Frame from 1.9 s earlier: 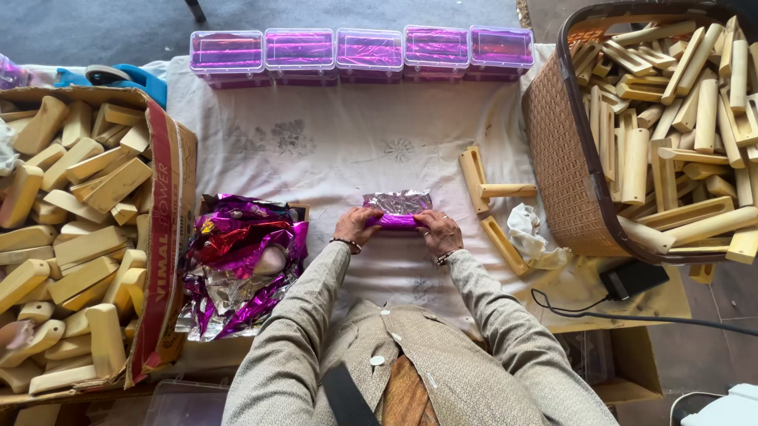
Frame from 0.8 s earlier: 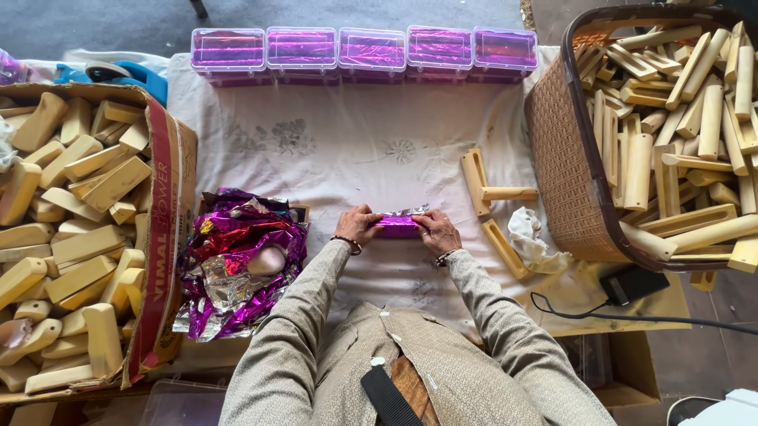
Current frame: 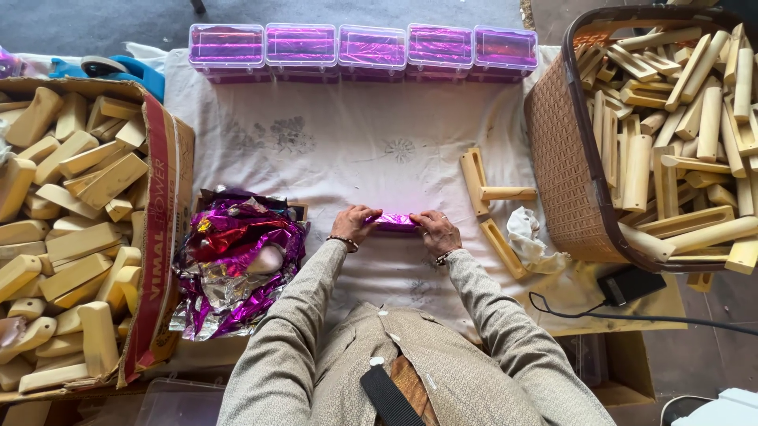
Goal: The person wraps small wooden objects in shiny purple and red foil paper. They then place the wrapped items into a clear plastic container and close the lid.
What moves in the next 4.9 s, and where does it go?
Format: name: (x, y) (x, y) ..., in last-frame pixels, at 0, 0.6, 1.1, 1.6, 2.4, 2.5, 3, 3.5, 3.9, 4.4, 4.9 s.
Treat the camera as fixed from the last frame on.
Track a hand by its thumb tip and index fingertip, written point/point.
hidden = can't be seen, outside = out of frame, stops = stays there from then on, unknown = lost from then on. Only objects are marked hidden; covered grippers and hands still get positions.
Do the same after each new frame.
purple foil-wrapped wooden piece: (394, 221) (397, 222) (397, 229) (393, 229) (390, 237) (393, 241) (495, 160) (526, 145) (526, 148) (528, 156) (528, 156)
narrow wooden piece: (478, 175) (478, 175) (478, 175) (478, 175) (478, 175) (478, 175) (478, 175) (478, 175) (478, 175) (477, 186) (435, 218)
grooved wooden piece: (470, 185) (470, 185) (470, 185) (470, 185) (470, 185) (470, 185) (470, 185) (470, 185) (470, 185) (469, 190) (431, 227)
left hand: (379, 223)/(381, 213) (379, 219)/(380, 211) (376, 226)/(378, 212) (388, 226)/(386, 204) (380, 215)/(375, 202) (375, 212)/(371, 200) (364, 239)/(365, 233) stops
right hand: (420, 228)/(411, 216) (427, 227)/(412, 212) (416, 236)/(409, 220) (416, 238)/(404, 236) (407, 256)/(404, 233) (411, 259)/(408, 237) (505, 185)/(513, 169) (526, 168)/(535, 156) (520, 174)/(534, 162) (469, 207)/(486, 185) (440, 238)/(443, 216)

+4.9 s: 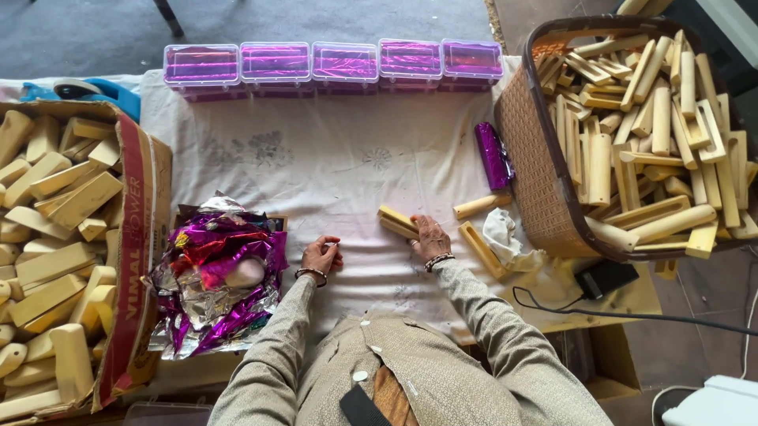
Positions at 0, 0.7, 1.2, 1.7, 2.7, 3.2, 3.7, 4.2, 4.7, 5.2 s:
narrow wooden piece: (405, 221) (430, 218) stops
grooved wooden piece: (402, 230) (427, 234) (427, 234) (427, 234) (420, 241) (395, 245) (372, 248) stops
rounded wooden handle piece: (481, 206) (481, 206) (486, 202) (470, 219) (421, 236) (371, 251) (372, 254) stops
left hand: (336, 245)/(339, 240) (335, 244)/(337, 239) (334, 246)/(336, 241) (334, 246)/(337, 241) (334, 244)/(338, 240) (371, 258)/(367, 243) (360, 261)/(354, 237) (355, 263)/(356, 246) (251, 267)/(249, 260) (247, 279)/(213, 254)
right hand: (412, 241)/(413, 218) (476, 239)/(486, 224) (459, 215)/(452, 199) (461, 222)/(462, 204) (419, 248)/(425, 223) (377, 261)/(372, 243) (389, 260)/(386, 242) (397, 259)/(380, 244) (380, 265)/(377, 242) (330, 249)/(333, 243)

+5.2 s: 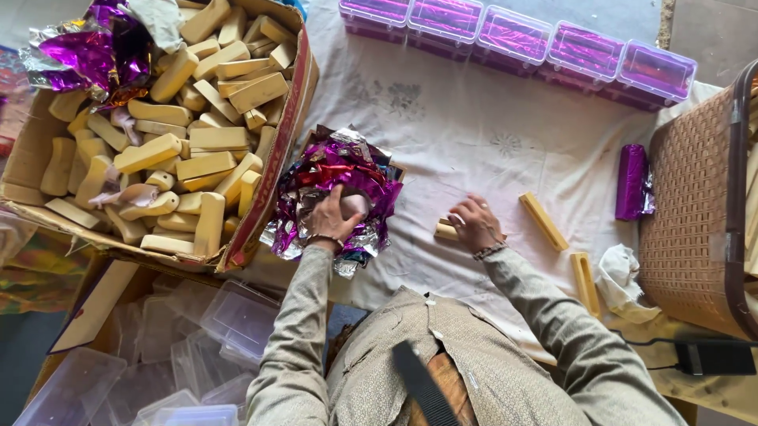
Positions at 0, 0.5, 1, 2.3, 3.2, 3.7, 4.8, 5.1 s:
narrow wooden piece: (544, 221) (544, 221) (544, 221) (544, 221) (561, 229) (592, 235) (601, 238) (601, 238)
grooved wooden piece: (457, 226) (457, 226) (457, 226) (457, 226) (457, 226) (457, 226) (490, 227) (487, 230)
rounded wooden handle piece: (454, 233) (454, 233) (454, 233) (454, 233) (454, 233) (454, 233) (491, 222) (488, 226)
purple and silver foil sheet: hidden (362, 242) (362, 218) (490, 216) (476, 207) (457, 189) (490, 212) (488, 218)
pale pink egg-shaped stone: (353, 206) (346, 202) (338, 200) (356, 216) stops
left hand: (360, 217)/(339, 183) (352, 200)/(328, 195) (328, 189)/(327, 191) (355, 206)/(333, 196) (447, 226)/(445, 231) (444, 213)/(440, 213) (497, 284)/(503, 258) (467, 265)/(468, 247)
right hand: (449, 216)/(453, 212) (368, 231)/(363, 222) (370, 240)/(370, 233) (530, 249)/(532, 250) (547, 242)/(568, 225) (584, 246)/(600, 231) (514, 240)/(517, 219) (508, 243)/(511, 221)

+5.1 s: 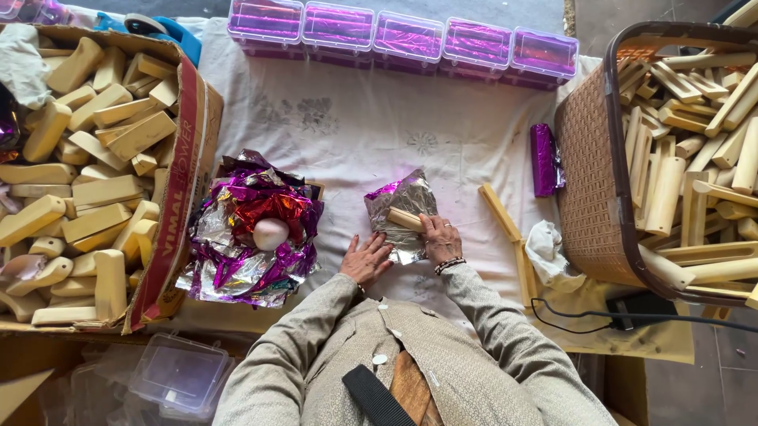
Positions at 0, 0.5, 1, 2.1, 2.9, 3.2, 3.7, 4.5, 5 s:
grooved wooden piece: (407, 224) (447, 217) (403, 225) hidden hidden hidden hidden hidden hidden
rounded wooden handle piece: (407, 219) (444, 213) (404, 220) (402, 228) hidden hidden hidden hidden hidden
left hand: (391, 262)/(391, 244) (394, 266)/(391, 241) (364, 240)/(378, 223) (375, 226)/(375, 226) (391, 233)/(400, 221) (386, 229)/(398, 217) (384, 231)/(397, 217) (383, 232)/(395, 217) (381, 232)/(383, 213)
right hand: (423, 233)/(421, 212) (433, 218)/(447, 206) (430, 228)/(424, 214) (416, 235)/(413, 220) (422, 227)/(419, 220) (449, 210)/(446, 202) (447, 213)/(447, 204) (425, 223)/(440, 201) (426, 230)/(413, 215)

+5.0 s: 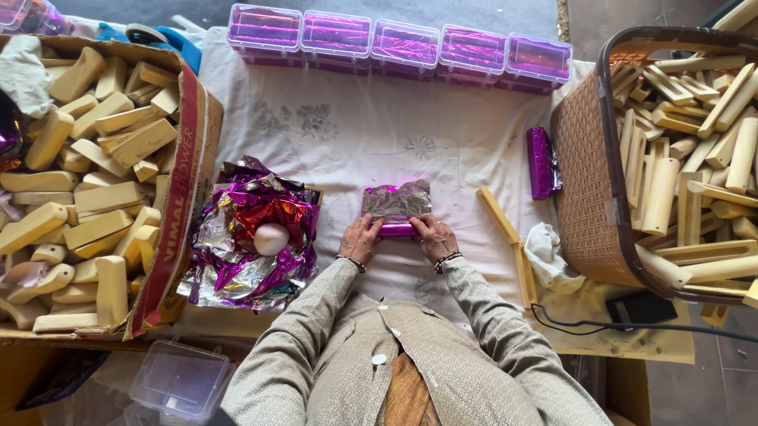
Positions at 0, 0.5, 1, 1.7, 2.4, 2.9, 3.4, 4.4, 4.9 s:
purple and silver foil sheet: (397, 211) (398, 215) (399, 215) (399, 212) (400, 213) (398, 215) (398, 220) (398, 228) (401, 220)
left hand: (380, 236)/(382, 217) (377, 235)/(375, 221) (376, 227)/(373, 217) (380, 230)/(378, 214) (381, 227)/(375, 212) (385, 231)/(383, 212) (383, 223)/(382, 213) (380, 235)/(383, 216) (384, 217)/(372, 186)
right hand: (425, 234)/(411, 219) (414, 235)/(415, 223) (422, 227)/(414, 221) (417, 228)/(413, 215) (414, 220)/(416, 210) (414, 228)/(416, 213) (414, 223)/(416, 217) (418, 231)/(419, 224) (419, 238)/(421, 222)

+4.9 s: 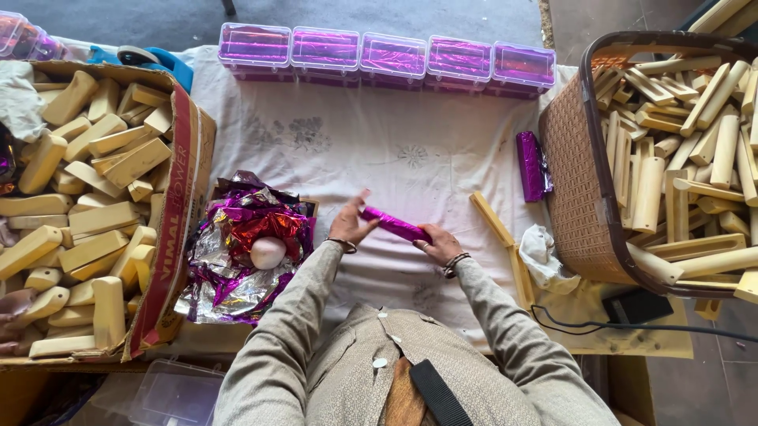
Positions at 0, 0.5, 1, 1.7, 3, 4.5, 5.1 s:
purple and silver foil sheet: (396, 225) (389, 229) (386, 220) (382, 212) (387, 231) (519, 165) (523, 171)
left hand: (378, 223)/(366, 192) (393, 212)/(398, 205) (377, 192)/(375, 187) (379, 190)/(377, 185) (396, 209)/(394, 207) (361, 246)/(363, 240) (360, 243)/(363, 238)
right hand: (414, 242)/(416, 226) (409, 245)/(397, 244) (402, 246)/(402, 219) (432, 213)/(412, 213) (403, 230)/(405, 207) (512, 186)/(530, 185) (509, 215)/(511, 211)

